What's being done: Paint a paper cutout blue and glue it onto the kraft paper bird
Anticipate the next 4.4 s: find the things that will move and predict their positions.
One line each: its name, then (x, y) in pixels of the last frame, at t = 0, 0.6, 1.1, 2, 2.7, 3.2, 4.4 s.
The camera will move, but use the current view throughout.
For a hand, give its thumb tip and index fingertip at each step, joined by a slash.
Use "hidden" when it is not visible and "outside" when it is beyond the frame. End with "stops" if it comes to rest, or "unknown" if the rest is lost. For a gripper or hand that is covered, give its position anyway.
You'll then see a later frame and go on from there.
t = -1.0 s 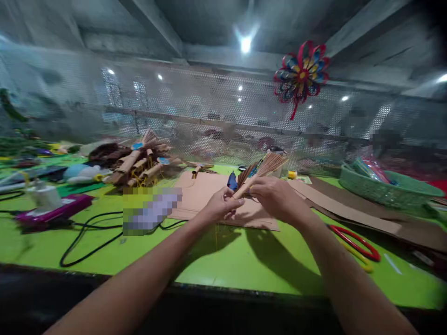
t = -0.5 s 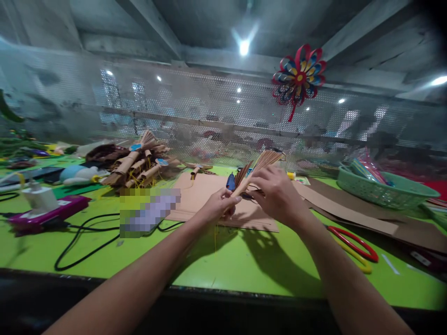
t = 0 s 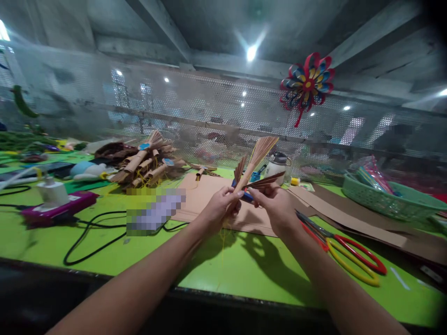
left hand: (246, 194)/(239, 197) (248, 194)/(241, 198) (245, 194)/(242, 197) (239, 191)/(247, 203) (230, 185)/(243, 195) (232, 184)/(241, 195) (236, 189)/(243, 198)
right hand: (249, 189)/(251, 187) (254, 185)/(257, 187) (250, 189)/(254, 187) (249, 188)/(252, 189) (247, 191)/(250, 189) (244, 197)/(240, 190) (246, 195)/(243, 195)

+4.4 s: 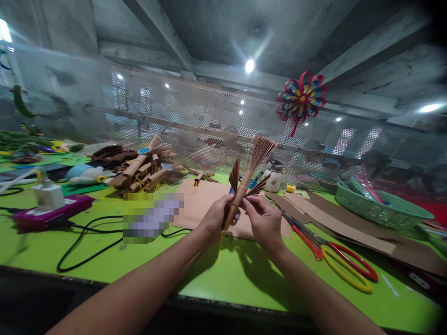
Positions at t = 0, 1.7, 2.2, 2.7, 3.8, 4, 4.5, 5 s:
kraft paper bird: (242, 188) (238, 187) (239, 188) (240, 189) (225, 187) (220, 186) (205, 183) hidden
right hand: (245, 202)/(242, 201) (244, 203)/(238, 203) (246, 206)/(237, 204) (246, 208)/(237, 209) (246, 203)/(243, 209) (249, 201)/(247, 210) (247, 205)/(246, 214) (246, 206)/(244, 214)

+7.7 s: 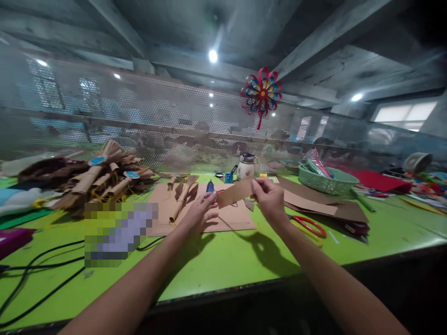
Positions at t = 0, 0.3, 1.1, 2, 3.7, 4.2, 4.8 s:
kraft paper strip: (234, 194) (229, 195) (228, 216) hidden (225, 231) (231, 229) (222, 234)
right hand: (252, 183)/(250, 186) (248, 182)/(249, 183) (240, 199)/(243, 199) (224, 208)/(228, 217) unknown

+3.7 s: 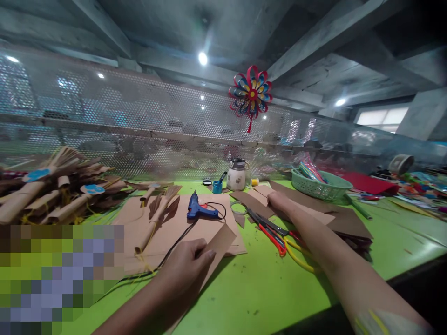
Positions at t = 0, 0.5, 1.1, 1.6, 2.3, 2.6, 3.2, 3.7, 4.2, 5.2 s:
kraft paper strip: (208, 262) (215, 260) (201, 274) (197, 283) (201, 290) (204, 293) stops
small kraft paper template: hidden hidden (255, 199) (215, 230) (213, 244) (216, 245) (212, 244) (212, 242) (211, 243) (212, 247)
left hand: (215, 252)/(206, 266) (217, 252)/(207, 267) (217, 247)/(218, 257) (214, 240)/(219, 246) (212, 234)/(212, 249) (217, 244)/(213, 253) (220, 247)/(216, 252) (220, 246)/(211, 255) (219, 245)/(218, 247) (215, 239)/(207, 251)

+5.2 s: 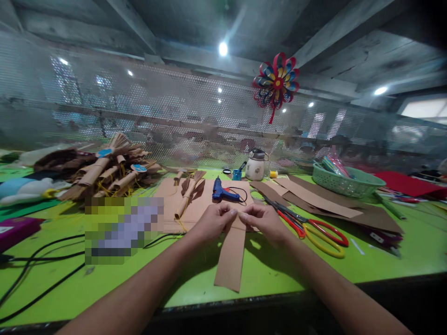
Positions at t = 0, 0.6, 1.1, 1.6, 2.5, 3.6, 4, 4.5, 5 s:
kraft paper strip: (233, 250) (233, 254) (230, 257) (223, 248) (227, 235) (224, 230) (225, 230) (227, 234) (226, 239)
scissors with red and yellow handles: (305, 224) (305, 224) (305, 224) (305, 224) (304, 222) (281, 265) (281, 270) (287, 260) (287, 263)
small kraft paper template: (237, 218) (239, 220) (239, 221) (240, 219) (243, 213) (237, 206) (238, 205) (243, 213) (245, 217)
left hand: (241, 211)/(232, 221) (243, 212)/(236, 221) (241, 214)/(233, 222) (244, 218)/(229, 228) (242, 219)/(238, 222) (231, 203)/(235, 214) (232, 201)/(235, 214) (239, 213)/(242, 227) (241, 219)/(246, 231)
right hand: (240, 215)/(241, 220) (239, 216)/(243, 222) (240, 216)/(240, 224) (243, 215)/(241, 221) (310, 227)/(301, 218) (283, 268)/(276, 281) (285, 269)/(275, 288) (303, 255)/(279, 282) (309, 254)/(281, 290)

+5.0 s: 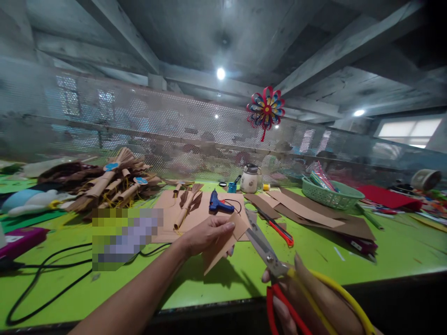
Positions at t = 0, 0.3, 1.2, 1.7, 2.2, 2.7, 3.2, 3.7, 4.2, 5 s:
scissors with red and yellow handles: (273, 262) (272, 261) (269, 260) (265, 257) (265, 262) (264, 265) (272, 254) (298, 229) stops
small kraft paper template: (239, 225) (239, 225) (239, 227) (240, 233) (239, 235) (240, 234) (239, 232) (239, 236) (237, 231) hidden
left hand: (236, 226)/(240, 237) (237, 227)/(240, 239) (239, 230)/(237, 241) (240, 235)/(228, 245) (240, 238)/(226, 246) (240, 239)/(231, 249) (239, 240)/(236, 247) (238, 243)/(226, 249) (237, 243)/(231, 246) (234, 213)/(234, 218)
right hand: (290, 254)/(268, 287) (287, 255)/(272, 293) (284, 253)/(263, 282) (281, 247)/(255, 277) (274, 255)/(255, 283) (265, 286)/(253, 280) (277, 252)/(265, 265) (302, 232)/(302, 227) (241, 227)/(243, 233) (229, 216)/(226, 219)

